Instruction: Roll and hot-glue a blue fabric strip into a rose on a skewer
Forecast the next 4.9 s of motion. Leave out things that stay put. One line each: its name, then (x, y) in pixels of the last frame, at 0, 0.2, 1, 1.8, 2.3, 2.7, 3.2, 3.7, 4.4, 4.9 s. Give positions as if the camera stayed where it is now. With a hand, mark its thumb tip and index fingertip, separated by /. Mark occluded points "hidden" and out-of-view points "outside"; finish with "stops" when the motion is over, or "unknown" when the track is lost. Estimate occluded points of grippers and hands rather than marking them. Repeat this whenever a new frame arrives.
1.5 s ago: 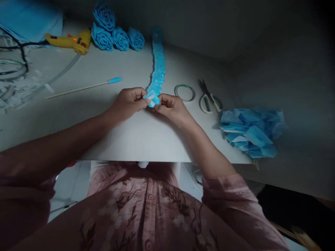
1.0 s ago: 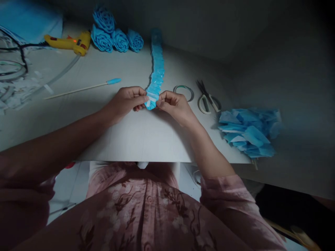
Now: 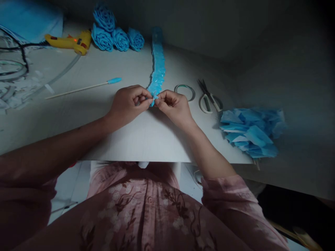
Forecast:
left hand: (149, 101)/(149, 103) (149, 103)/(148, 103) (150, 105)/(147, 105) (149, 103)/(148, 105) (148, 103)/(148, 107) (148, 95)/(147, 95) (152, 100)/(146, 101) (148, 93)/(144, 96) (151, 100)/(150, 105) (147, 96)/(145, 99)

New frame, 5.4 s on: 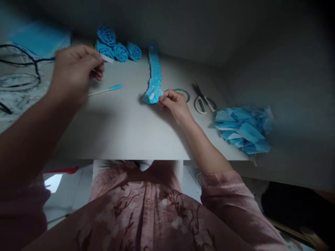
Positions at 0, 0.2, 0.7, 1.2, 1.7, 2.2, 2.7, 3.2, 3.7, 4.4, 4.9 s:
white tape backing scrap: (107, 59) (42, 66) hidden hidden hidden hidden hidden hidden hidden hidden hidden
left hand: (101, 56)/(91, 64) (48, 65)/(46, 72) (44, 76)/(24, 83) (104, 83)/(108, 79) (151, 95)/(147, 97) (148, 103)/(144, 104) (150, 99)/(143, 100) (152, 104)/(146, 106) (153, 104)/(146, 103) (152, 101)/(145, 102) (151, 101)/(149, 105)
right hand: (153, 95)/(162, 101) (153, 96)/(161, 101) (154, 96)/(161, 102) (153, 95)/(161, 102) (155, 96)/(158, 101) (148, 104)/(155, 106) (149, 99)/(155, 104) (147, 107)/(153, 107) (149, 100)/(155, 102) (151, 95)/(159, 103) (154, 90)/(160, 99)

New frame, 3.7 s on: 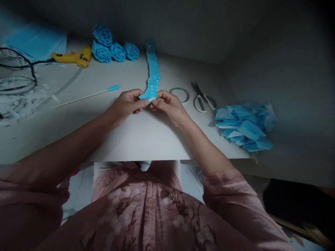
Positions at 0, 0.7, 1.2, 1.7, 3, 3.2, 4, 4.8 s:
left hand: (153, 104)/(146, 103) (152, 101)/(144, 102) (150, 101)/(148, 105) (147, 101)/(148, 102) (148, 102)/(146, 107) stops
right hand: (148, 99)/(154, 101) (150, 95)/(158, 103) (153, 89)/(159, 99) (148, 98)/(154, 104) (147, 100)/(153, 106) (146, 100)/(154, 106) (149, 98)/(156, 103) (163, 81)/(169, 92)

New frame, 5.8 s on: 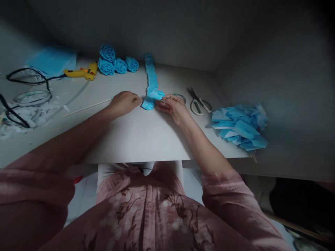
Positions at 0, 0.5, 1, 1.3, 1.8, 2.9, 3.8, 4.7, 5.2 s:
right hand: (160, 97)/(164, 99) (160, 97)/(163, 100) (160, 95)/(165, 99) (162, 93)/(166, 98) (151, 105)/(158, 110) (155, 103)/(160, 107) (153, 95)/(161, 105) (157, 97)/(161, 91) (160, 97)/(160, 92)

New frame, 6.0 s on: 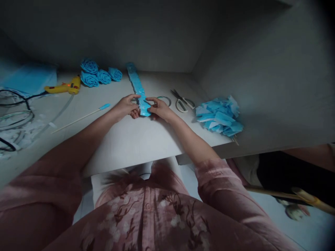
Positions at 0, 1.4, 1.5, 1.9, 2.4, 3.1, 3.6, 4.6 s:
wooden skewer with blue tip: (81, 119) (85, 115) (88, 113) (108, 105) (113, 118) (112, 122) (115, 130) (115, 130)
thin roll of tape: (163, 102) (158, 97) (158, 97) (158, 95) (152, 92) (156, 89) (136, 101) (132, 110)
left hand: (142, 107)/(141, 98) (90, 116)/(89, 116) (91, 112)/(91, 114) (108, 105)/(111, 107) (118, 118)/(118, 121) (120, 123)/(117, 124) (124, 116)/(124, 113) (127, 122)/(121, 123)
right hand: (146, 108)/(144, 100) (161, 100)/(160, 102) (162, 99)/(161, 101) (160, 99)/(159, 102) (159, 89)/(160, 96) (161, 85)/(161, 92) (134, 112)/(136, 113) (127, 118)/(127, 118)

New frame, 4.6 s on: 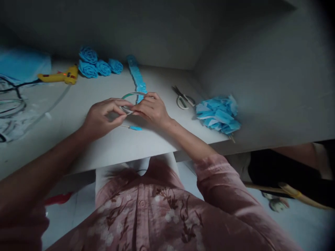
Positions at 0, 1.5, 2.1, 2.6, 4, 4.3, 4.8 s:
thin roll of tape: (135, 103) (122, 96) (130, 102) (130, 102) (164, 102) stops
white-handled scissors: (183, 98) (135, 123) (135, 118) (138, 121) (189, 127) (175, 123) (172, 104)
short piece of white tape: hidden hidden (118, 101) (120, 105) (175, 106) (160, 109) (145, 109)
left hand: (129, 115)/(123, 117) (108, 89)/(105, 95) (121, 103)/(116, 105) (123, 112)/(117, 102) (176, 107)/(170, 112) (159, 110)/(155, 113) (148, 112)/(140, 116)
right hand: (128, 112)/(127, 112) (146, 118)/(129, 124) (130, 108)/(129, 118) (134, 115)/(132, 122) (189, 127)/(175, 122) (173, 123)/(170, 117) (165, 102)/(164, 103)

